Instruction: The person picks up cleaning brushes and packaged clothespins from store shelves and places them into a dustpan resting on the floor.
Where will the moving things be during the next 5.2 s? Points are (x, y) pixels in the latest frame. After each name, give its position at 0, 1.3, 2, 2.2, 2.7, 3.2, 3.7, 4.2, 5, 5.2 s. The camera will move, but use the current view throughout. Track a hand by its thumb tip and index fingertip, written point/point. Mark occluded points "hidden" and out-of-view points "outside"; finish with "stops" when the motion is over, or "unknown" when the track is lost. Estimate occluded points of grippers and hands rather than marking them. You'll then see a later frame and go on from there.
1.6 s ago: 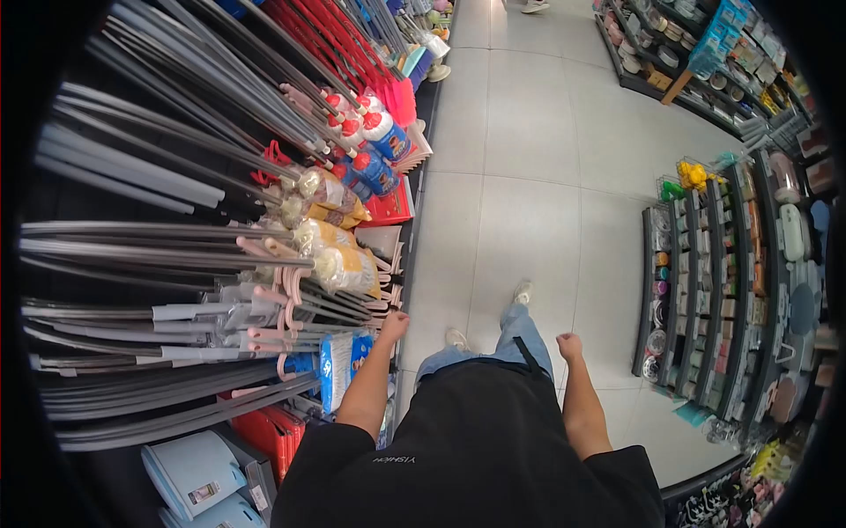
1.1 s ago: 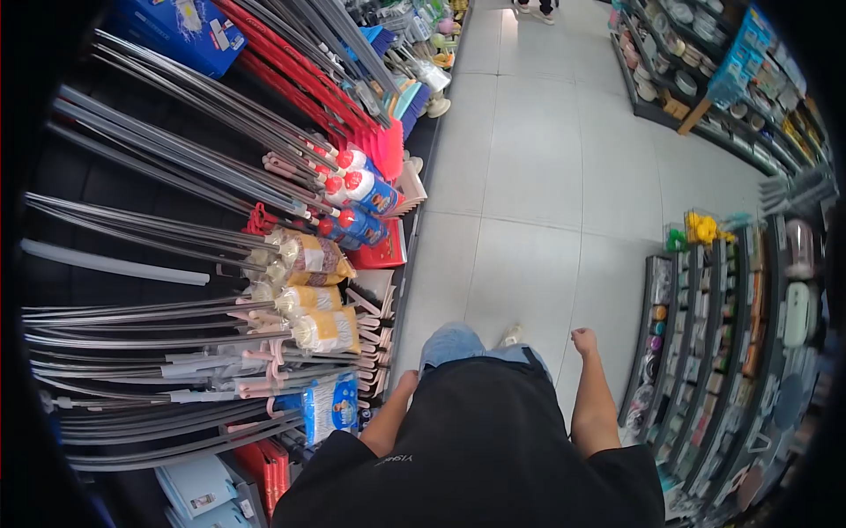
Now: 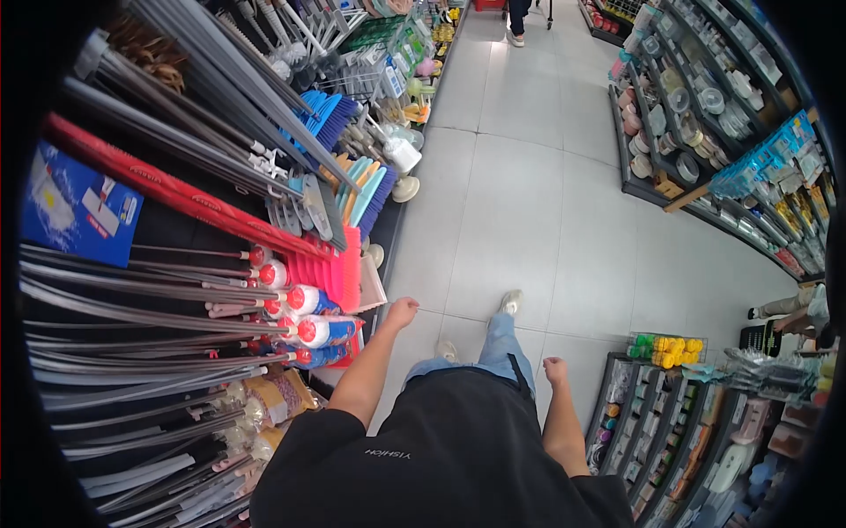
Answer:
cream long-handled brush with yellow bristles: hidden hidden hidden hidden hidden (396, 113) (396, 115) (414, 112) (461, 100) (468, 94)
cream long-handled brush with yellow bristles: hidden hidden hidden hidden hidden (390, 113) (389, 114) (409, 109) (454, 98) (457, 95)
left hand: (415, 308)/(417, 308) (457, 204)/(456, 211) (497, 180)/(497, 181) (508, 156)/(508, 157) (520, 145)/(518, 154) (519, 136)/(520, 144) (516, 134)/(517, 141) (516, 135)/(516, 142) (459, 98)/(452, 91) (458, 88)/(455, 82)
right hand: (545, 359)/(545, 361) (548, 138)/(550, 141) (473, 84)/(473, 86) (461, 74)/(462, 74) (428, 99)/(426, 99) (394, 107)/(395, 105) (395, 110)/(395, 103) (410, 103)/(410, 100) (455, 84)/(452, 87) (474, 70)/(466, 73)

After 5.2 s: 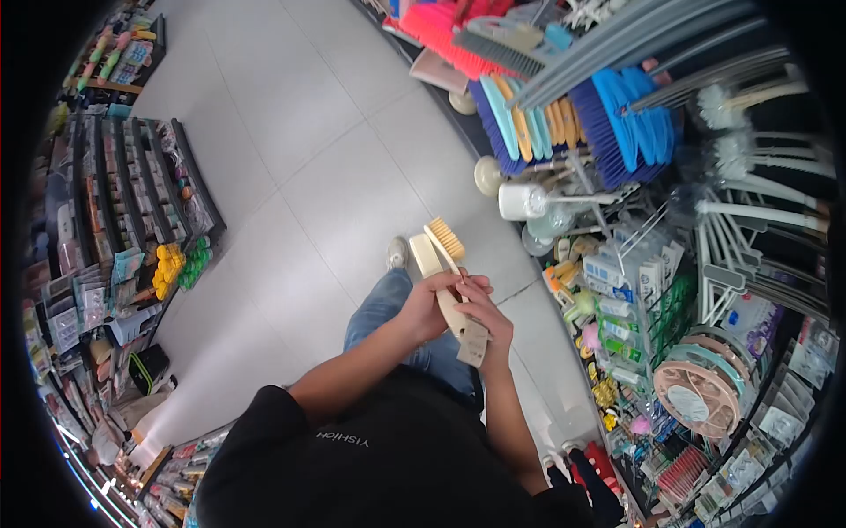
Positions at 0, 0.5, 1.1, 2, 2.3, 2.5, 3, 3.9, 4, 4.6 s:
cream long-handled brush with yellow bristles: (434, 271) (334, 233) (387, 258) (384, 284) (423, 324) (442, 349) (439, 348) (419, 333) (405, 344) (404, 359)
cream long-handled brush with yellow bristles: (449, 255) (369, 215) (437, 245) (534, 320) (546, 344) (538, 352) (513, 357) (551, 355) (559, 372) (488, 363)
left hand: (454, 267)/(470, 276) (380, 277)/(399, 275) (452, 328)/(466, 304) (350, 340)/(418, 333) (366, 383)/(440, 352) (410, 410)/(436, 386) (417, 404)/(438, 391) (389, 396)/(417, 365) (386, 397)/(427, 384) (361, 400)/(412, 384)
right hand: (457, 319)/(460, 302) (450, 334)/(454, 302) (408, 367)/(444, 307) (506, 402)/(449, 385) (532, 422)/(457, 399) (512, 428)/(459, 403) (487, 432)/(483, 401) (504, 430)/(493, 403) (506, 442)/(487, 416) (465, 438)/(438, 401)

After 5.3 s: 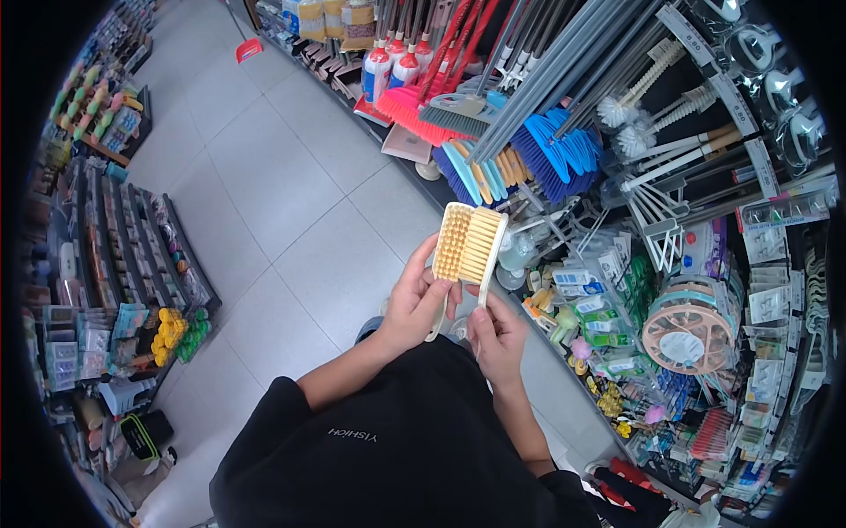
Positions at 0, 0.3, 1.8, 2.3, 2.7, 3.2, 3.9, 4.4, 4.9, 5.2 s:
cream long-handled brush with yellow bristles: (449, 257) (442, 254) (430, 272) (368, 255) (322, 250) (301, 187) (272, 105) (193, 84) (176, 68) (167, 48)
cream long-handled brush with yellow bristles: (485, 257) (497, 254) (460, 271) (392, 249) (346, 234) (319, 169) (282, 93) (202, 73) (184, 61) (171, 44)
left hand: (447, 280)/(440, 234) (441, 272)/(454, 248) (454, 300)/(466, 301) (394, 273)/(412, 265) (347, 256)/(368, 242) (329, 178)/(349, 177) (286, 89)/(303, 92) (204, 72)/(218, 72) (189, 57)/(197, 57) (178, 38)/(183, 40)
right hand: (474, 311)/(471, 287) (485, 306)/(480, 286) (447, 319)/(440, 312) (401, 313)/(386, 321) (359, 303)/(354, 312) (334, 210)/(327, 210) (304, 97)/(299, 118) (208, 78)/(208, 88) (187, 62)/(188, 69) (186, 39)/(187, 46)

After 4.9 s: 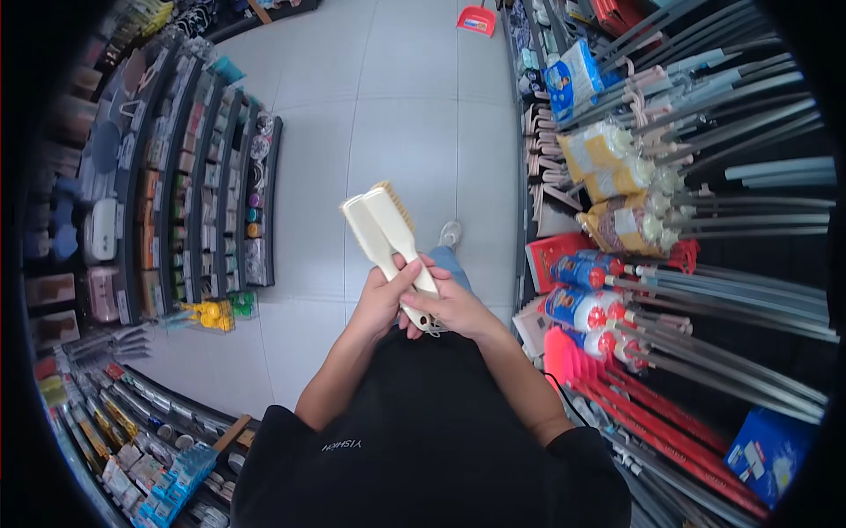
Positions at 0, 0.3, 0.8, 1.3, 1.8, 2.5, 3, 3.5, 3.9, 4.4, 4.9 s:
cream long-handled brush with yellow bristles: (373, 242) (363, 108) (389, 16) outside outside outside outside (472, 10) (470, 16) stops
cream long-handled brush with yellow bristles: (397, 231) (376, 102) (406, 17) outside outside outside outside (478, 12) (475, 18) (477, 27) (477, 27)
left hand: (413, 257)/(429, 260) (413, 99)/(421, 106) (420, 13)/(429, 21) outside outside outside outside outside outside outside outside
right hand: (405, 292)/(398, 290) (431, 138)/(422, 155) (424, 18)/(425, 33) outside outside outside outside (469, 9)/(468, 12) (468, 16)/(468, 20) (464, 11)/(465, 14) outside

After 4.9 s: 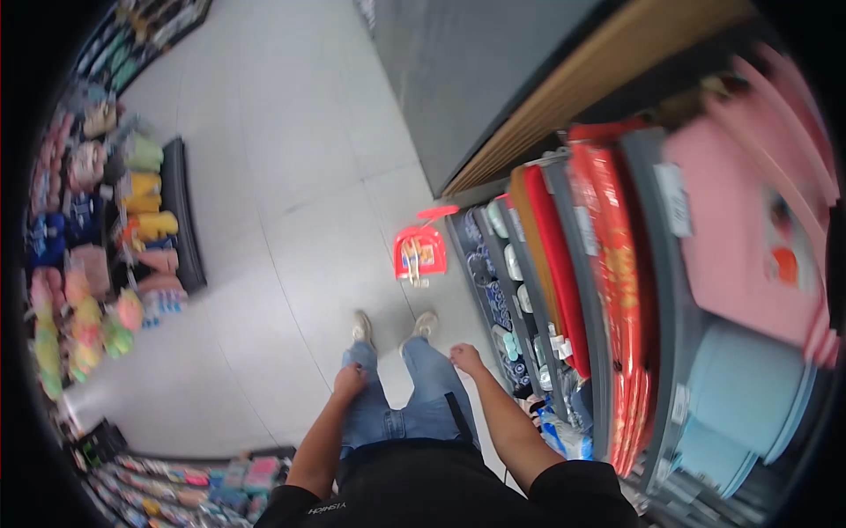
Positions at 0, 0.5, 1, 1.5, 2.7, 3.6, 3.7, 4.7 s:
left hand: (365, 372)/(359, 367) (324, 353)/(324, 350) (361, 376)/(362, 375) (421, 449)/(419, 444) (527, 524)/(527, 519) outside outside outside
right hand: (451, 350)/(451, 350) (461, 438)/(458, 436) (413, 497)/(409, 495) (407, 516)/(404, 512) outside outside outside outside

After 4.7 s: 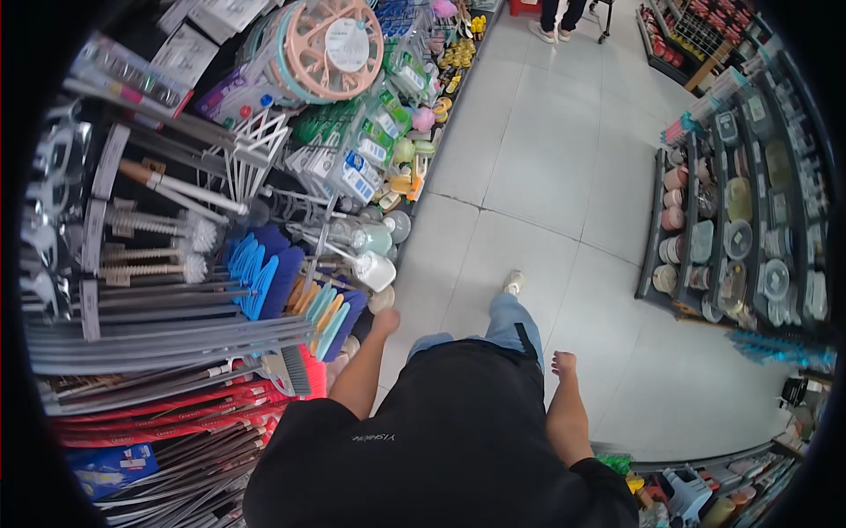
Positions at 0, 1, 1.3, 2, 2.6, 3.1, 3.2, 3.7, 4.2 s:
left hand: (397, 313)/(395, 318) (408, 221)/(409, 223) (431, 191)/(428, 192) (431, 196)/(420, 195) (422, 189)/(407, 188) (411, 173)/(406, 175) (410, 172)/(407, 172) (413, 168)/(407, 176) (396, 176)/(398, 174)
right hand: (554, 352)/(553, 354) (484, 157)/(488, 162) (476, 154)/(482, 157) (434, 163)/(433, 162) (429, 165)/(427, 163) (422, 165)/(423, 167) (417, 161)/(419, 168) (417, 167)/(417, 172) (422, 161)/(420, 162)

